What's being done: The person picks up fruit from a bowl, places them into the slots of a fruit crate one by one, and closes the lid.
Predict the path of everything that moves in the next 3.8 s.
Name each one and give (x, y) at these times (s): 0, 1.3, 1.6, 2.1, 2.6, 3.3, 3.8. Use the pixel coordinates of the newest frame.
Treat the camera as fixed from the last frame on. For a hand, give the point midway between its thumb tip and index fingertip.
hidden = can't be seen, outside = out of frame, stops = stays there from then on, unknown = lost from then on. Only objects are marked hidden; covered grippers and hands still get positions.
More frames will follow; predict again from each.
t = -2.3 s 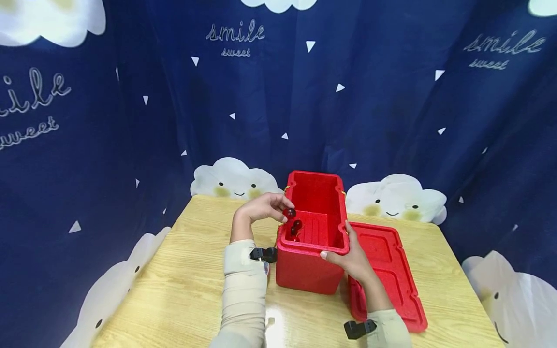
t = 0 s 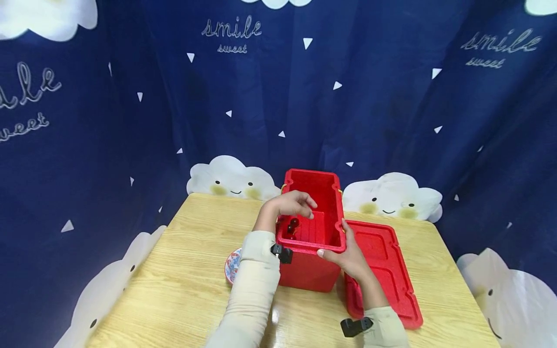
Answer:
left hand: (316, 212) (278, 228) (272, 238) (266, 251) (256, 255) (257, 258) (259, 259)

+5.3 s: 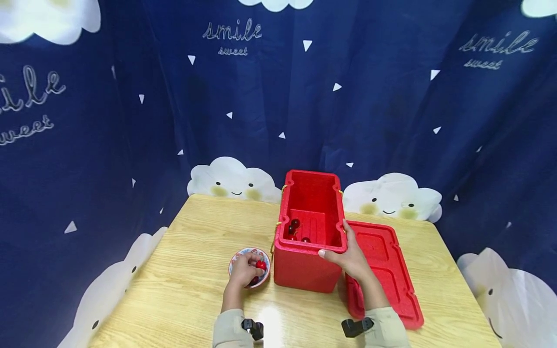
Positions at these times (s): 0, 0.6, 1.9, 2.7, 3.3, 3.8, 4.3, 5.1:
bright red cherry: (261, 265) (257, 252) (265, 226) (279, 214) (286, 207) (294, 203) (301, 202) (312, 217)
left hand: (264, 266) (260, 253) (268, 226) (281, 215) (288, 208) (297, 205) (305, 204) (316, 216)

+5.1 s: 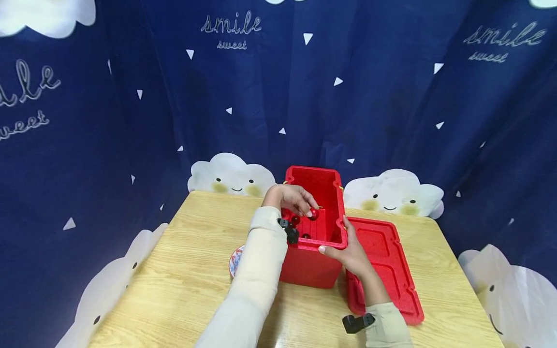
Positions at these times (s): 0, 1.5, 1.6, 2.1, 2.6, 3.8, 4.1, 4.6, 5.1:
left hand: (316, 213) (307, 206) (305, 207) (297, 218) (286, 222) (264, 249) (259, 254) (260, 259) (259, 259)

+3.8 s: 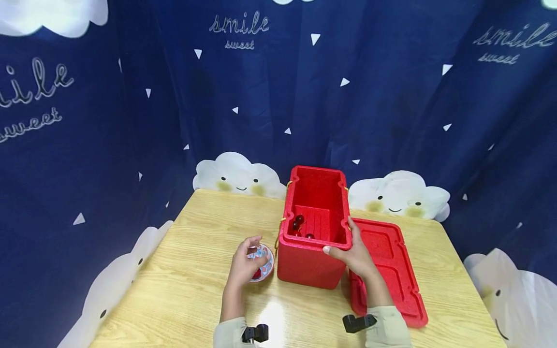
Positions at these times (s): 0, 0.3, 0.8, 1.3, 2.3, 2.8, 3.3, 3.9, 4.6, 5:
deep red cherry: (257, 274) (257, 274) (257, 274) (259, 273) (264, 260) (263, 256) (258, 248) (265, 239) (282, 221) (291, 214)
left hand: (268, 248) (263, 253) (264, 258) (263, 258) (268, 260) (266, 257) (262, 250) (269, 239) (284, 222) (294, 215)

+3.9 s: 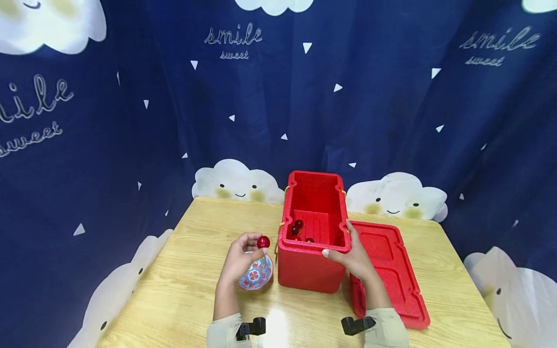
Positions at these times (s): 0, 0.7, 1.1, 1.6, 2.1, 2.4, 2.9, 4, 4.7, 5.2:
deep red cherry: (263, 243) (279, 224) (288, 217) (307, 214) (312, 211) (315, 210) (314, 214) hidden hidden hidden
left hand: (267, 243) (282, 226) (292, 219) (311, 215) (314, 212) (317, 212) (317, 216) (318, 216) (315, 221) (298, 229)
right hand: (337, 235) (337, 235) (337, 235) (338, 235) (337, 235) (337, 235) (336, 235) (337, 236) (357, 242) (387, 251)

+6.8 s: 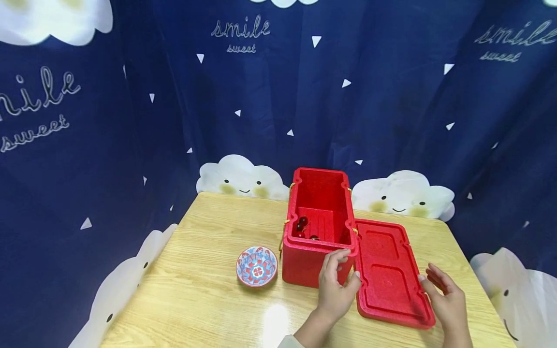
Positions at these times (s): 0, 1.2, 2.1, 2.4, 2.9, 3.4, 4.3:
red crate lid: (389, 270) (389, 270) (394, 272) (403, 271) (405, 253) (395, 227) (354, 187)
left hand: (357, 263) (370, 281) (379, 290) (383, 287) (391, 276) (365, 241) (323, 192)
right hand: (426, 269) (422, 275) (431, 280) (446, 282) (455, 264) (441, 239) (391, 201)

